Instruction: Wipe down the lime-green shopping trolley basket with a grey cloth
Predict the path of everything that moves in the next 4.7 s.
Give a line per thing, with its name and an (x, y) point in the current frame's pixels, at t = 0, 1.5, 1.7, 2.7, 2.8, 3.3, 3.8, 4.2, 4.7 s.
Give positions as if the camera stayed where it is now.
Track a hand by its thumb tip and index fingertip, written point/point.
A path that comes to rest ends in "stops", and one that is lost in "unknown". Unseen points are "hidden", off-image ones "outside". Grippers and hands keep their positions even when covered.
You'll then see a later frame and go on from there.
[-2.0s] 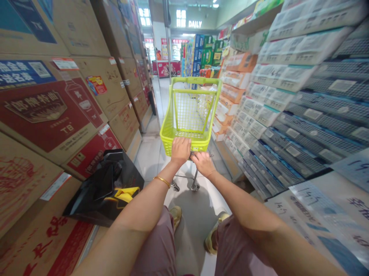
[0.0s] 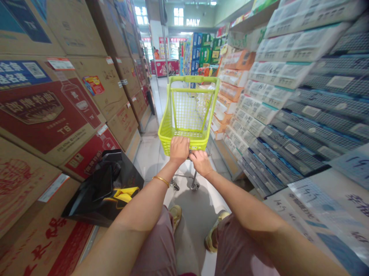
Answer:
grey cloth: (192, 155) (192, 146) (193, 144) (190, 152) (191, 150) (191, 145) stops
right hand: (191, 158)/(189, 157) (193, 148)/(188, 146) (197, 147)/(191, 144) (188, 156)/(187, 155) (190, 153)/(187, 151) (193, 150)/(189, 147) (196, 146)/(192, 144) (191, 152)/(188, 150) (194, 147)/(189, 144)

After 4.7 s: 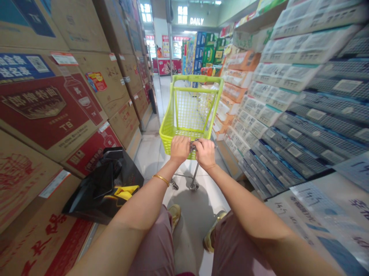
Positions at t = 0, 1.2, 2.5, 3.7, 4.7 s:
grey cloth: (195, 145) (195, 146) (194, 144) (193, 153) (201, 140)
right hand: (197, 147)/(192, 144) (197, 149)/(193, 147) (195, 148)/(192, 145) (192, 156)/(190, 155) (207, 144)/(201, 139)

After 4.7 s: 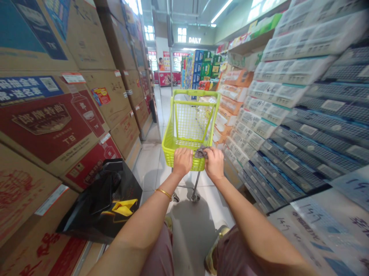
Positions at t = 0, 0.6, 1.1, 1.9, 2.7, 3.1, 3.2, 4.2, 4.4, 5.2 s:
grey cloth: (201, 153) (201, 150) (189, 154) (193, 151) (188, 151) (181, 155) (180, 155) (182, 153) (188, 148) (186, 147)
left hand: (192, 153)/(191, 157) (191, 150)/(189, 156) (181, 151)/(180, 156) (186, 154)/(187, 158) (179, 154)/(179, 158) (178, 156)/(180, 157) (178, 155)/(180, 157) (177, 153)/(179, 156) (179, 152)/(179, 157) (172, 152)/(172, 157)
right hand: (207, 158)/(201, 152) (209, 154)/(201, 148) (197, 159)/(190, 151) (194, 153)/(192, 150) (191, 153)/(188, 149) (182, 158)/(180, 156) (182, 159)/(179, 156) (183, 157)/(179, 153) (192, 150)/(189, 146) (187, 150)/(185, 146)

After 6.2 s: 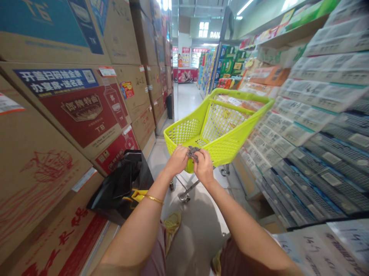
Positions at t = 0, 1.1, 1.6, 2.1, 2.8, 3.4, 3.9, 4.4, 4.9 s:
grey cloth: (194, 154) (185, 167) (186, 167) (190, 156) (190, 157) (190, 156) (186, 165) (186, 165) (192, 156)
left hand: (189, 153)/(191, 155) (186, 150)/(182, 156) (186, 149)/(182, 155) (187, 149)/(183, 155) stops
right hand: (195, 159)/(192, 154) (189, 169)/(186, 169) (189, 168)/(185, 168) (189, 160)/(184, 158) (189, 160)/(185, 159) (189, 159)/(185, 157) (188, 166)/(186, 166) (190, 166)/(187, 165) (193, 159)/(188, 155)

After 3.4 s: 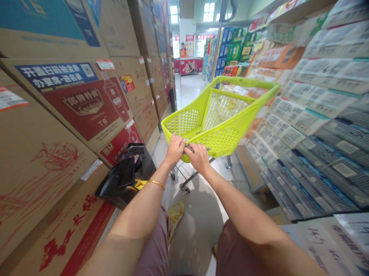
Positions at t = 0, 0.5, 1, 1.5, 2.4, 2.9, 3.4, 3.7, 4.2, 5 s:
lime-green shopping trolley: (212, 123) (212, 122) (211, 122) (212, 123) (211, 122) (211, 122) (213, 123) (218, 125) (231, 131) (236, 133)
grey cloth: (189, 148) (186, 157) (186, 157) (191, 147) (188, 157) (195, 152) (194, 147) (189, 146) (195, 144) (195, 145)
left hand: (185, 140)/(182, 146) (184, 139)/(182, 146) (185, 139)/(182, 146) (187, 139)/(184, 147) (186, 139)/(184, 146) (192, 136)/(191, 145) (189, 137)/(186, 147) (185, 137)/(182, 148) stops
right hand: (188, 151)/(184, 149) (188, 157)/(186, 157) (190, 158)/(187, 157) (192, 150)/(187, 147) (191, 158)/(187, 156) (193, 155)/(188, 152) (197, 151)/(191, 146) (191, 149)/(186, 145) (200, 146)/(195, 142) (200, 148)/(194, 144)

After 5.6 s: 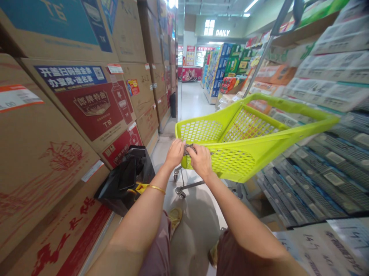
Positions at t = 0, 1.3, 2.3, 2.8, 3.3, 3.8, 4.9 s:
grey cloth: (189, 150) (209, 145) (196, 151) (190, 163) (195, 150) (195, 161) (191, 160)
left hand: (185, 144)/(187, 147) (188, 143)/(187, 151) (192, 144)/(191, 151) (192, 144)/(189, 151) (192, 146)/(191, 152) (186, 151)/(186, 145) (184, 161)/(186, 163)
right hand: (191, 154)/(186, 149) (212, 147)/(210, 142) (198, 155)/(193, 151) (193, 165)/(191, 163) (197, 154)/(194, 151) (200, 165)/(196, 161) (193, 165)/(190, 163)

